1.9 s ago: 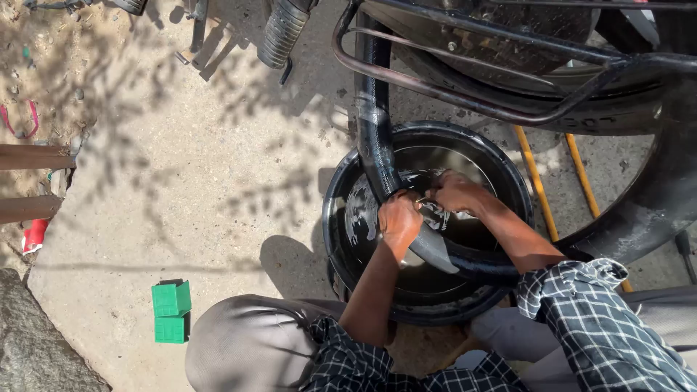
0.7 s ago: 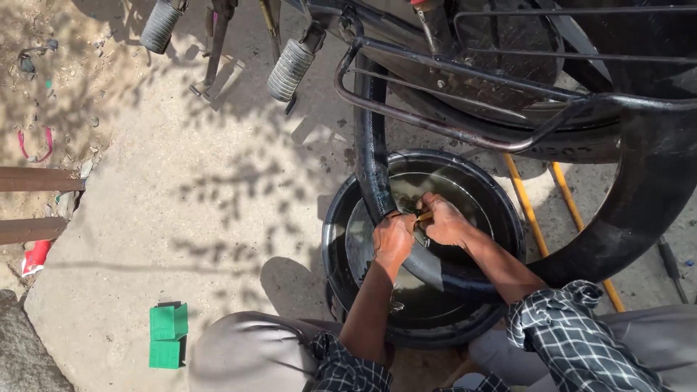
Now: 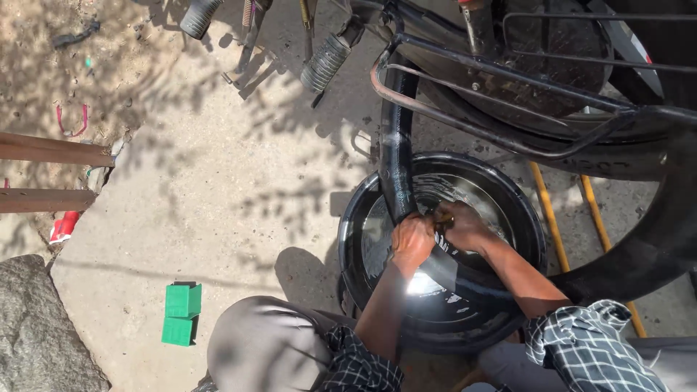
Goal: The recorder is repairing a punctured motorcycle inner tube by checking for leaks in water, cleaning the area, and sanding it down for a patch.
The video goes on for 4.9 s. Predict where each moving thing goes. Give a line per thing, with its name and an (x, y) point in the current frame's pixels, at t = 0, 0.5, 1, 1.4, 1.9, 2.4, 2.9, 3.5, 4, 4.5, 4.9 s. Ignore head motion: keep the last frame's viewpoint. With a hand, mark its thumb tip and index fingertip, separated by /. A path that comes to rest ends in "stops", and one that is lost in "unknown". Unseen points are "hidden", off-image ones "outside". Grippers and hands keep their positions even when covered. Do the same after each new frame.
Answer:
black rubber inner tube: (474, 285) (476, 283) (474, 283) (475, 284) (473, 282) (473, 281) (472, 284) (477, 278) (481, 281) (476, 271) (474, 268)
small metal valve tool: (442, 225) (444, 222) (446, 218) (438, 217) (449, 215) (447, 213) (443, 218) (453, 212) (466, 203) (476, 196) (604, 283)
left hand: (433, 222)/(435, 221) (438, 224)/(437, 220) (434, 225)/(437, 219) (434, 225)/(431, 222) (436, 222)/(435, 217) (436, 225)/(435, 217) (436, 223)/(434, 218) (438, 226)/(436, 219) (439, 218)/(437, 218) (464, 191)/(463, 189) (509, 235)/(515, 244)
right hand: (447, 227)/(439, 218) (436, 217)/(455, 203) (447, 227)/(447, 203) (437, 220)/(454, 194) (440, 219)/(444, 191) (443, 218)/(454, 198) (443, 221)/(456, 202) (449, 220)/(440, 206) (471, 208)/(470, 201) (464, 211)/(471, 201) (592, 283)/(597, 270)

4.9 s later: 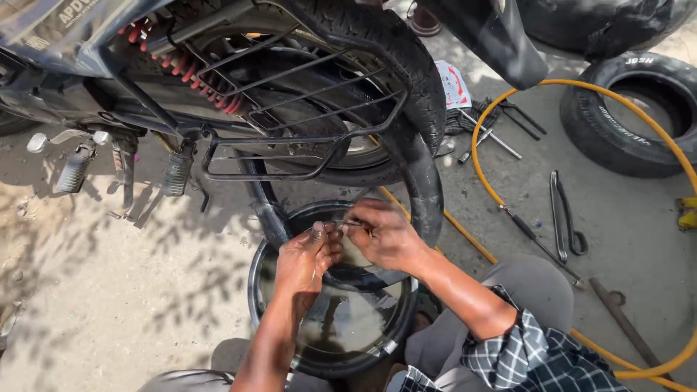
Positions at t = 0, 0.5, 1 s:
small metal valve tool: (355, 224) (539, 257) hidden
left hand: (314, 225)/(327, 231) (281, 187)/(263, 157) (306, 179)/(289, 158)
right hand: (348, 227)/(349, 219) (537, 260)/(536, 258) (521, 264)/(522, 259)

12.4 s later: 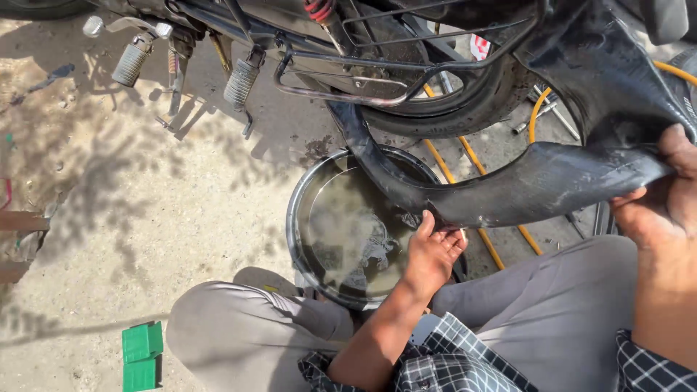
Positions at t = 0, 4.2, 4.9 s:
black rubber inner tube: (523, 187) (374, 129) (359, 136)
grey striped rag: hidden (694, 224) (487, 255)
left hand: (419, 214)/(444, 219) (335, 33)/(310, 24) (320, 52)/(306, 49)
right hand: (686, 127)/(664, 121) outside (511, 195)/(504, 178)

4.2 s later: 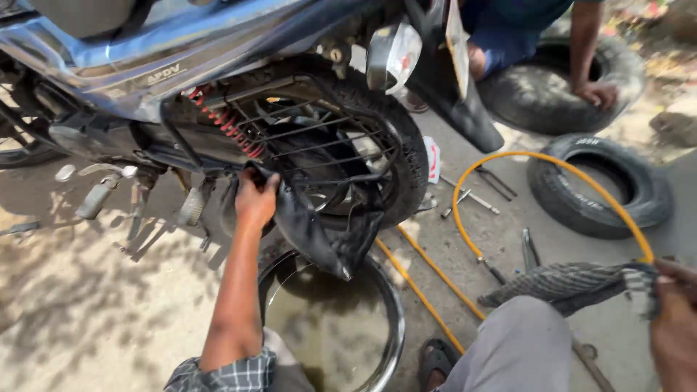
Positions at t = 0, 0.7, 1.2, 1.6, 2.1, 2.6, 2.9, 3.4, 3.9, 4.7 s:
black rubber inner tube: (316, 240) (306, 246) (294, 234) (298, 236) (304, 207) (304, 196) (314, 205) (310, 199) stops
grey striped rag: (572, 285) (411, 336) (402, 275) (471, 285) (383, 287) (386, 273) (388, 265) (455, 250) (505, 271) (460, 240)
left hand: (276, 176)/(258, 170) (267, 188)/(258, 185) (269, 191)/(245, 178) (270, 189)/(237, 172) (243, 189)/(232, 184) (250, 183)/(222, 182) (252, 196)/(210, 182) (258, 238)/(242, 232) (499, 337)/(485, 292) (468, 274)/(441, 251)
right hand: (668, 322)/(664, 316) (417, 281)/(412, 268) (438, 233)/(430, 217) (467, 206)/(447, 194) (364, 230)/(365, 215) (368, 209)/(370, 190) (377, 220)/(385, 193) (445, 184)/(457, 178) (494, 169)/(481, 186) (502, 188)/(481, 201)

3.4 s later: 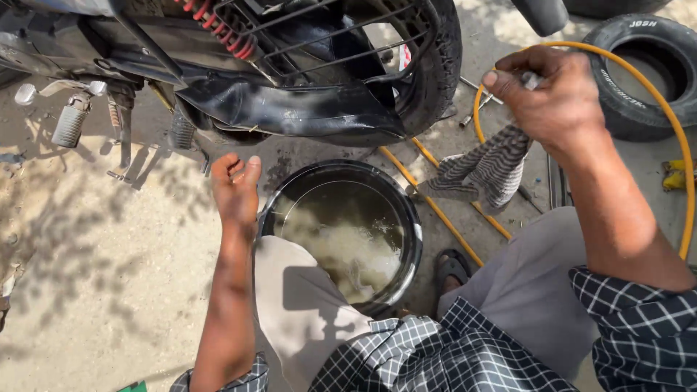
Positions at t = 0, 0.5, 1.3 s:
grey striped rag: (490, 163) (570, 192) (516, 156)
left hand: (255, 161)/(235, 154) (539, 259)/(522, 209) (514, 195)/(483, 169)
right hand: (486, 80)/(500, 70) (584, 52)/(551, 79) (604, 81)/(561, 102)

